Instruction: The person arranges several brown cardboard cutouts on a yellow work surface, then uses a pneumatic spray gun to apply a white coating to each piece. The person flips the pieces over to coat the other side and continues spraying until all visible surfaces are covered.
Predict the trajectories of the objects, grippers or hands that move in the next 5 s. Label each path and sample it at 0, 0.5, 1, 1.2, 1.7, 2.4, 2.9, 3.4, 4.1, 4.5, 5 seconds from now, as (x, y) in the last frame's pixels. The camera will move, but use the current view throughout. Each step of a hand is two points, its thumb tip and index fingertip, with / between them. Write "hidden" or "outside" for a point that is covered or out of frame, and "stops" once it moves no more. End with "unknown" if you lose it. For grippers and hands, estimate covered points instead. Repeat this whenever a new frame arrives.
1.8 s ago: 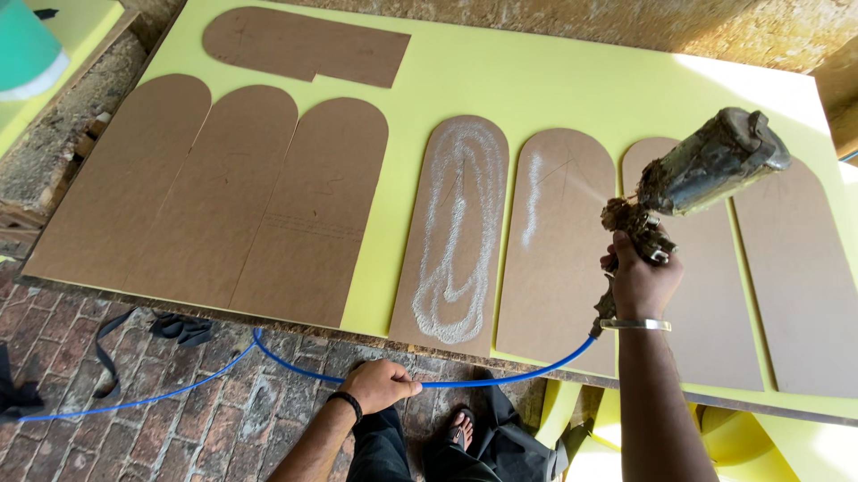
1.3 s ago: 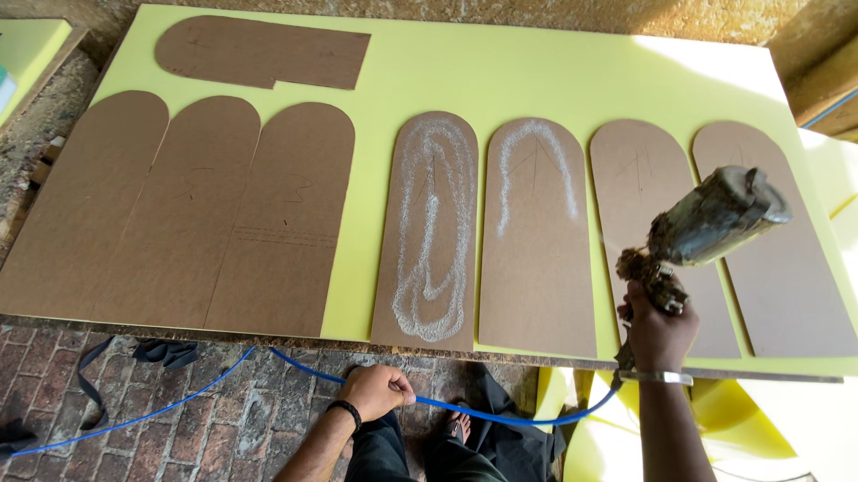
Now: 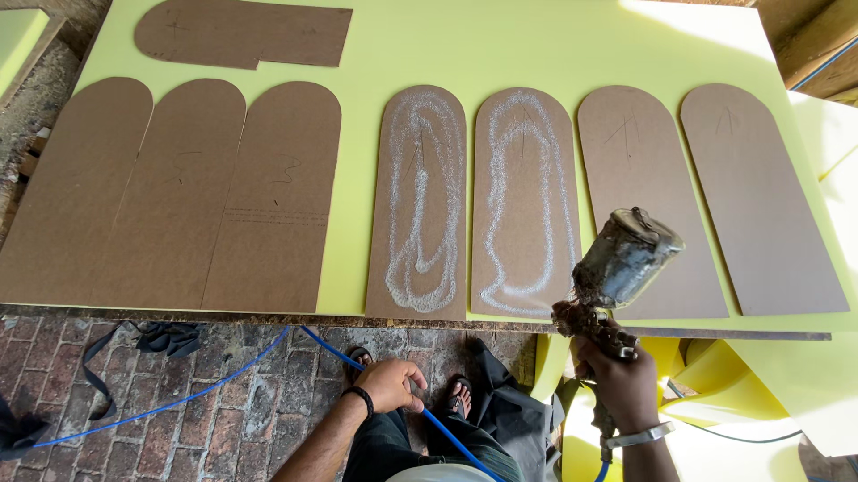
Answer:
metal spray gun with cup: (610, 284) (716, 202) (639, 286) (672, 224) (644, 287) (744, 230) (801, 167) outside (775, 308) outside outside
blue air hose: (436, 423) (443, 371) (441, 413) (439, 383) (448, 409) (458, 381) (475, 362) (513, 371) (501, 427) (502, 382) (507, 393)
left hand: (420, 410)/(418, 389) (413, 369)/(406, 361) (423, 397)/(419, 379) (415, 377)/(409, 365) (429, 393)/(426, 373) (429, 369)/(421, 358) (449, 362)/(442, 357) (484, 369)/(475, 366) (480, 408)/(475, 392) (474, 376)/(467, 368) (481, 382)/(473, 373)
right hand: (584, 335)/(589, 320) (640, 251)/(649, 238) (597, 340)/(613, 322) (618, 276)/(630, 260) (607, 346)/(623, 329) (673, 277)/(686, 263) (713, 215)/(718, 214) (791, 247)/(797, 251) (713, 352)/(722, 341) (783, 272)/(796, 266) (766, 298)/(782, 287)

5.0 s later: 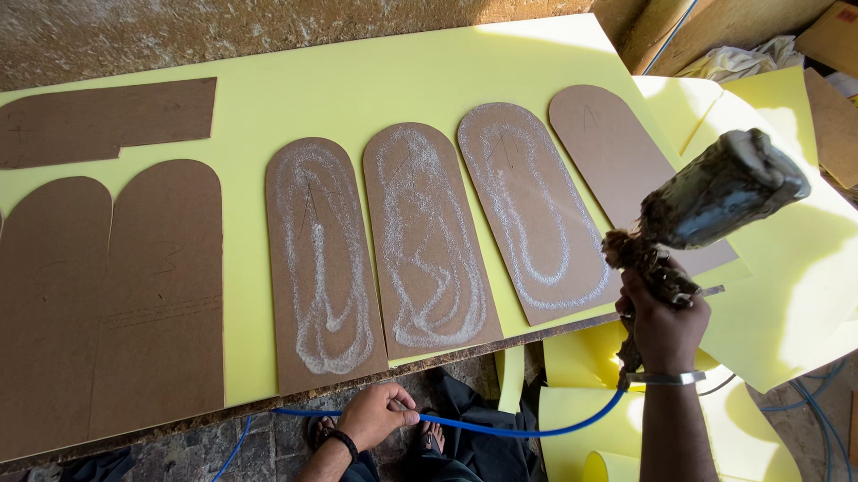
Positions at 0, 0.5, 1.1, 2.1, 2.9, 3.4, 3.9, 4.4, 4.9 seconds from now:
metal spray gun with cup: (690, 217) (666, 275) (708, 295) (746, 283) (573, 269) (442, 284) (318, 273) (98, 213) outside
blue air hose: (445, 422) (450, 439) (458, 448) (456, 436) (366, 441) (262, 472) (180, 476) (23, 471) outside
left hand: (417, 419)/(409, 411) (425, 427)/(417, 416) (430, 438)/(421, 427) (425, 429)/(417, 419) (330, 439)/(321, 425) (212, 480)/(209, 464) outside/(115, 462) outside outside
right hand: (628, 273)/(640, 259) (624, 328)/(630, 321) (655, 343)/(669, 336) (677, 325)/(683, 322) (542, 314)/(545, 305) (433, 326)/(447, 322) (332, 315)/(349, 311) (135, 267)/(150, 259) outside

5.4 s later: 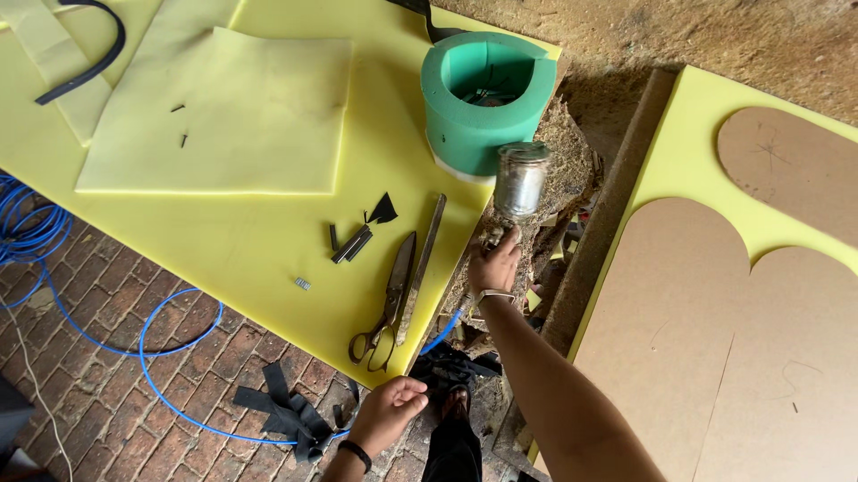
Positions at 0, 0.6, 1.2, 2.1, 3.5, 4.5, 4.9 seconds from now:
metal spray gun with cup: (517, 198) outside stops
blue air hose: (437, 339) outside stops
left hand: (423, 399)/(420, 390) (493, 361)/(485, 345) outside outside outside outside outside
right hand: (476, 241)/(522, 229) (489, 309)/(524, 272) outside outside outside outside outside

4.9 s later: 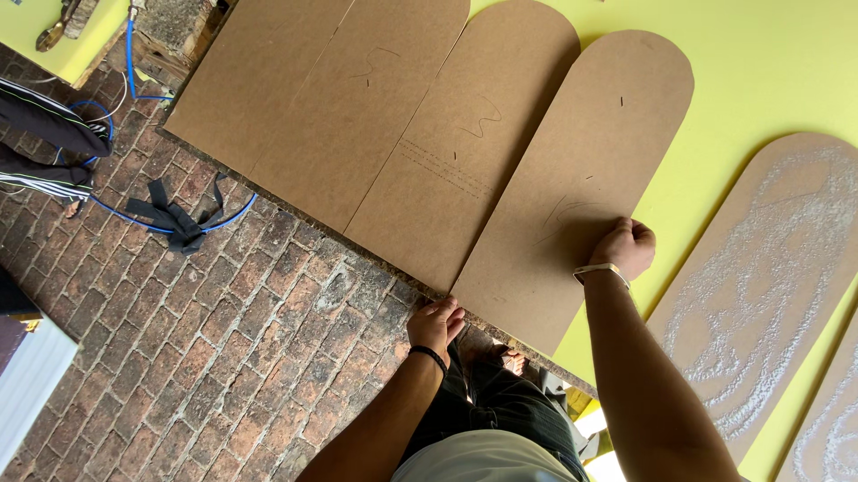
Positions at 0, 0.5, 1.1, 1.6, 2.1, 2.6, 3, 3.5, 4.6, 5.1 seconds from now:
arched brown cardboard cutout: (579, 191) (579, 198) (577, 204) (576, 205) (579, 209) (576, 211) (574, 210) (576, 205) (553, 187) (553, 187)
arched brown cardboard cutout: (757, 281) (757, 281) (757, 281) (757, 281) (757, 281) (757, 281) (757, 281) (757, 281) (812, 338) (855, 350)
left hand: (452, 301)/(453, 301) (453, 303)/(455, 304) (457, 304)/(458, 307) (457, 305)/(449, 313) (520, 277)/(527, 195) (516, 280)/(527, 197) (510, 281)/(520, 207) (507, 330)/(543, 285) outside (722, 477)/(719, 476)
right hand: (627, 220)/(623, 226) (627, 228)/(625, 231) (629, 227)/(631, 231) (629, 228)/(632, 230) (628, 231)/(631, 232) (626, 235)/(624, 234) (617, 230)/(620, 234) (609, 228)/(613, 230) (692, 467)/(681, 463) (674, 332)/(650, 325)

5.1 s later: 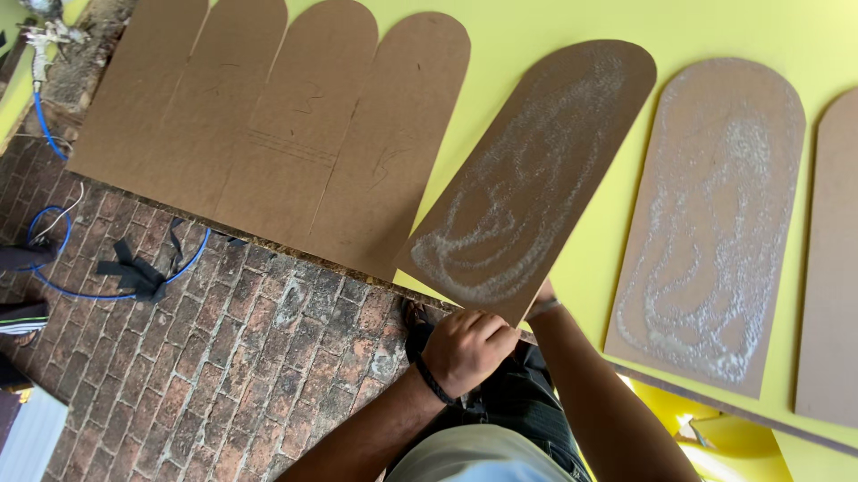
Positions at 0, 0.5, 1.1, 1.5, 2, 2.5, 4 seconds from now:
arched brown cardboard cutout: (534, 181) (503, 153) (508, 116) (498, 170) (491, 169) (485, 167) (505, 169)
arched brown cardboard cutout: (711, 221) (711, 221) (711, 221) (711, 221) (711, 221) (711, 221) (689, 230)
left hand: (511, 331)/(507, 330) (475, 299)/(445, 298) (404, 272)/(407, 275) (413, 286)/(401, 294) (410, 287)/(401, 291) (440, 298)/(431, 277) (469, 287)/(478, 222)
right hand: (509, 240)/(490, 240) (497, 150)/(471, 150) (581, 148)/(579, 142) (574, 183)/(573, 175) (563, 177)/(565, 175) (555, 180)/(560, 176) (742, 394)/(743, 381)

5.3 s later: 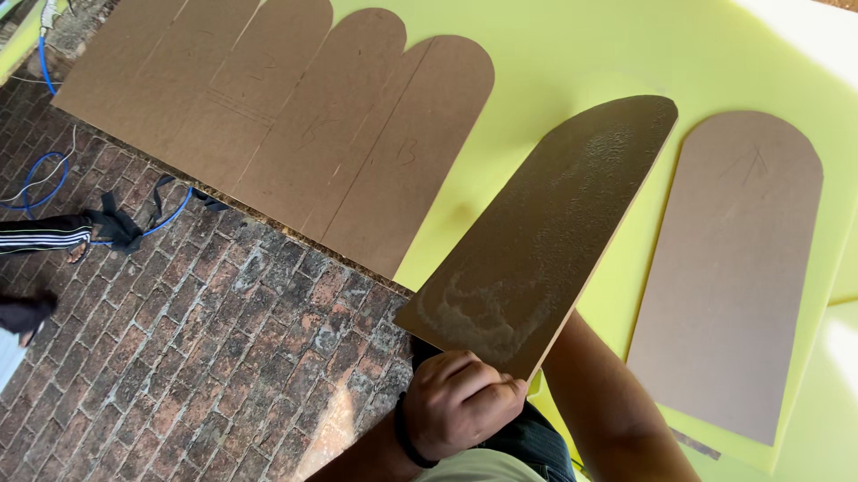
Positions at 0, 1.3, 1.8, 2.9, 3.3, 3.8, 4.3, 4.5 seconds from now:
arched brown cardboard cutout: (550, 241) (523, 187) (520, 188) (523, 195) (518, 205) (516, 217) stops
left hand: (522, 388)/(509, 388) (412, 291)/(408, 289) (414, 294)/(413, 294) (444, 299)/(453, 267) (488, 231)/(494, 188) (498, 205)/(515, 177) (487, 226)/(519, 164) (509, 206)/(517, 169)
right hand: (519, 222)/(508, 216) (586, 200)/(582, 198) (587, 200)/(580, 201) (545, 227)/(548, 191) (503, 274)/(509, 228) (491, 279)/(512, 247) (643, 394)/(657, 394) (701, 410)/(752, 415)

